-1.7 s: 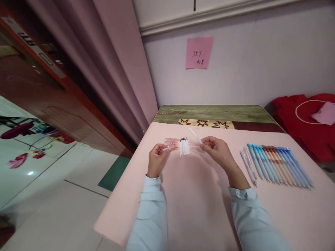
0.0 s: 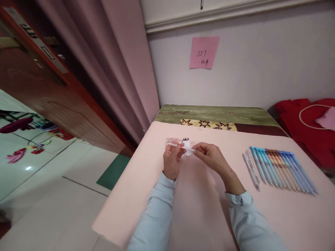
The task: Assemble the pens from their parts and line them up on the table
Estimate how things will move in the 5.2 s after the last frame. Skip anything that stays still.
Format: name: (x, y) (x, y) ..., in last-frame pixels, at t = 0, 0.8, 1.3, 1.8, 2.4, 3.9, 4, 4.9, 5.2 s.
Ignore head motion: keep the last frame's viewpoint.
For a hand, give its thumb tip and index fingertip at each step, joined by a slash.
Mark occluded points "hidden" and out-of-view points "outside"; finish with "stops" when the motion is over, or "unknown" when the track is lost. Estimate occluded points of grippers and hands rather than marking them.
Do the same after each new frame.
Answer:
pink patterned pen barrel: (174, 145) (175, 146) (175, 146) (175, 146) (174, 146) (229, 162) stops
translucent pen tip section: (192, 150) (191, 148) (191, 149) (191, 149) (189, 151) (235, 179) stops
right hand: (195, 152)/(193, 151) (192, 147)/(194, 155) (193, 145)/(194, 157) (192, 146)/(193, 156) (188, 152)/(192, 151) (196, 141)/(193, 145) (205, 138)/(202, 141) (201, 153)/(201, 155) (197, 154)/(197, 156)

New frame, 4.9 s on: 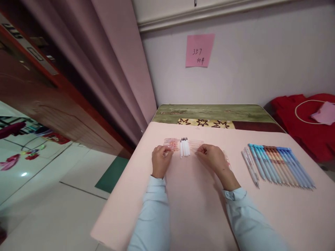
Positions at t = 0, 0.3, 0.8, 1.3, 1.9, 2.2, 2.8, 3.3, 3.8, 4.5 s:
pink patterned pen barrel: hidden hidden hidden hidden hidden hidden hidden (171, 151) (171, 151) (175, 145)
translucent pen tip section: hidden hidden (197, 151) (197, 151) (197, 143) (196, 143) (189, 156) (197, 144) (204, 139) (205, 142)
white ink refill: hidden (182, 147) (181, 148) (182, 142) (180, 145) (182, 146) (183, 152) (194, 138) (202, 133) (198, 140)
left hand: (172, 152)/(171, 152) (184, 157)/(181, 159) (177, 157)/(177, 160) (179, 149)/(177, 149) (171, 147)/(170, 146) (172, 147)/(172, 146) (176, 146)/(177, 144) (171, 154)/(170, 151) (171, 154)/(169, 150) (178, 148)/(176, 147)
right hand: (200, 153)/(200, 155) (196, 154)/(195, 156) (205, 153)/(204, 156) (203, 153)/(205, 156) (202, 144)/(201, 145) (202, 145)/(200, 146) (190, 160)/(190, 160) (196, 147)/(197, 145) (203, 142)/(204, 142) (206, 143)/(203, 142)

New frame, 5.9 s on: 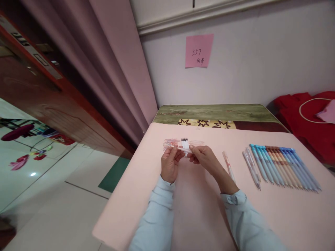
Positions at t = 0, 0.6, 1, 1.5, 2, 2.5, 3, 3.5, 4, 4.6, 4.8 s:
pink patterned pen barrel: (173, 147) (172, 147) (173, 147) (173, 148) (208, 156) (245, 164) (243, 164) (240, 164) stops
translucent pen tip section: (189, 151) (188, 152) (188, 152) (188, 153) (216, 166) (248, 180) (246, 181) (244, 181) stops
left hand: (177, 147)/(178, 148) (176, 146)/(176, 149) (177, 147)/(176, 149) (177, 147)/(177, 149) (200, 150)/(197, 150) (247, 164)/(244, 161) (233, 166)/(232, 163) (165, 150)/(166, 150) (174, 149)/(175, 150) (183, 154)/(181, 155) (183, 155)/(181, 156)
right hand: (190, 146)/(190, 158) (185, 155)/(189, 154) (185, 153)/(189, 155) (188, 149)/(189, 161) (184, 146)/(187, 152) (181, 152)/(191, 160) (218, 133)/(215, 138) (210, 144)/(211, 147) (203, 151)/(200, 152) (205, 152)/(204, 152) (205, 152)/(204, 151)

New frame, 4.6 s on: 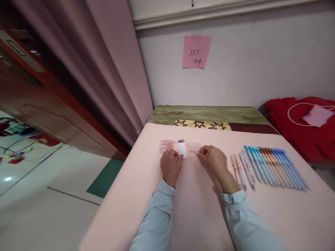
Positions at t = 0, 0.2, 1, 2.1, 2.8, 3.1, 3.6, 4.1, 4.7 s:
translucent pen tip section: hidden hidden (195, 153) (194, 151) (199, 143) (199, 143) (198, 144) (194, 149) (195, 146)
white ink refill: hidden hidden (180, 150) (182, 150) (182, 141) (182, 145) (183, 146) (184, 148) (191, 141)
left hand: (180, 156)/(178, 158) (180, 157)/(178, 159) (179, 157)/(178, 159) (178, 158)/(178, 160) (176, 149)/(176, 146) (175, 149)/(175, 147) (175, 150)/(175, 148) (173, 147)/(173, 147) (163, 152)/(163, 151)
right hand: (202, 154)/(201, 154) (201, 154)/(201, 153) (200, 156)/(199, 154) (198, 153)/(196, 151) (205, 144)/(203, 143) (206, 143)/(205, 143) (206, 144)/(204, 144) (197, 151)/(196, 150) (196, 149)/(196, 148)

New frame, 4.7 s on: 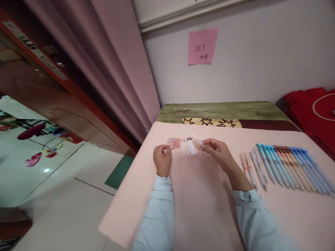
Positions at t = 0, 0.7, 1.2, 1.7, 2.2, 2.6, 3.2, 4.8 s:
pink patterned pen barrel: (173, 148) (174, 150) (177, 144) (180, 145) (178, 146) (176, 145) (174, 145) (167, 142)
translucent pen tip section: (201, 143) (206, 141) (203, 142) (202, 145) (195, 147) (192, 148) (189, 148) (181, 147)
white ink refill: (197, 139) (203, 135) (198, 139) (197, 143) hidden hidden hidden hidden
left hand: (169, 149)/(169, 148) (173, 153)/(172, 150) (176, 146)/(174, 145) (176, 145)/(176, 144) (178, 144)/(177, 145) (181, 145)/(181, 144) (178, 144)/(179, 146) (169, 141)/(171, 143)
right hand: (201, 147)/(202, 145) (206, 142)/(207, 142) (206, 144)/(203, 143) (206, 146)/(203, 146) (197, 149)/(196, 147) (193, 146)/(194, 152) (190, 147)/(192, 152) (193, 145)/(193, 154)

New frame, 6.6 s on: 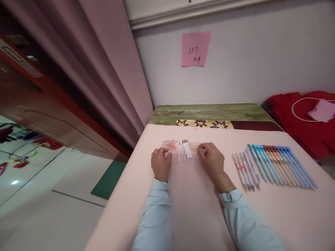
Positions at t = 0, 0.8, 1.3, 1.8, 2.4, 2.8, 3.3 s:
white ink refill: (178, 152) (179, 151) (180, 150) (180, 151) (185, 146) (188, 147) (188, 148)
translucent pen tip section: (194, 149) (194, 149) (194, 149) (197, 151) (200, 143) (203, 143) (203, 144)
left hand: (168, 154)/(168, 152) (178, 157)/(177, 159) (177, 156)/(178, 158) (177, 158)/(178, 161) (180, 150)/(179, 150) stops
right hand: (201, 149)/(200, 149) (202, 153)/(202, 153) (203, 152)/(204, 151) (202, 155)/(202, 153) (206, 144)/(206, 145) (209, 142)/(208, 142) (209, 143)/(208, 143)

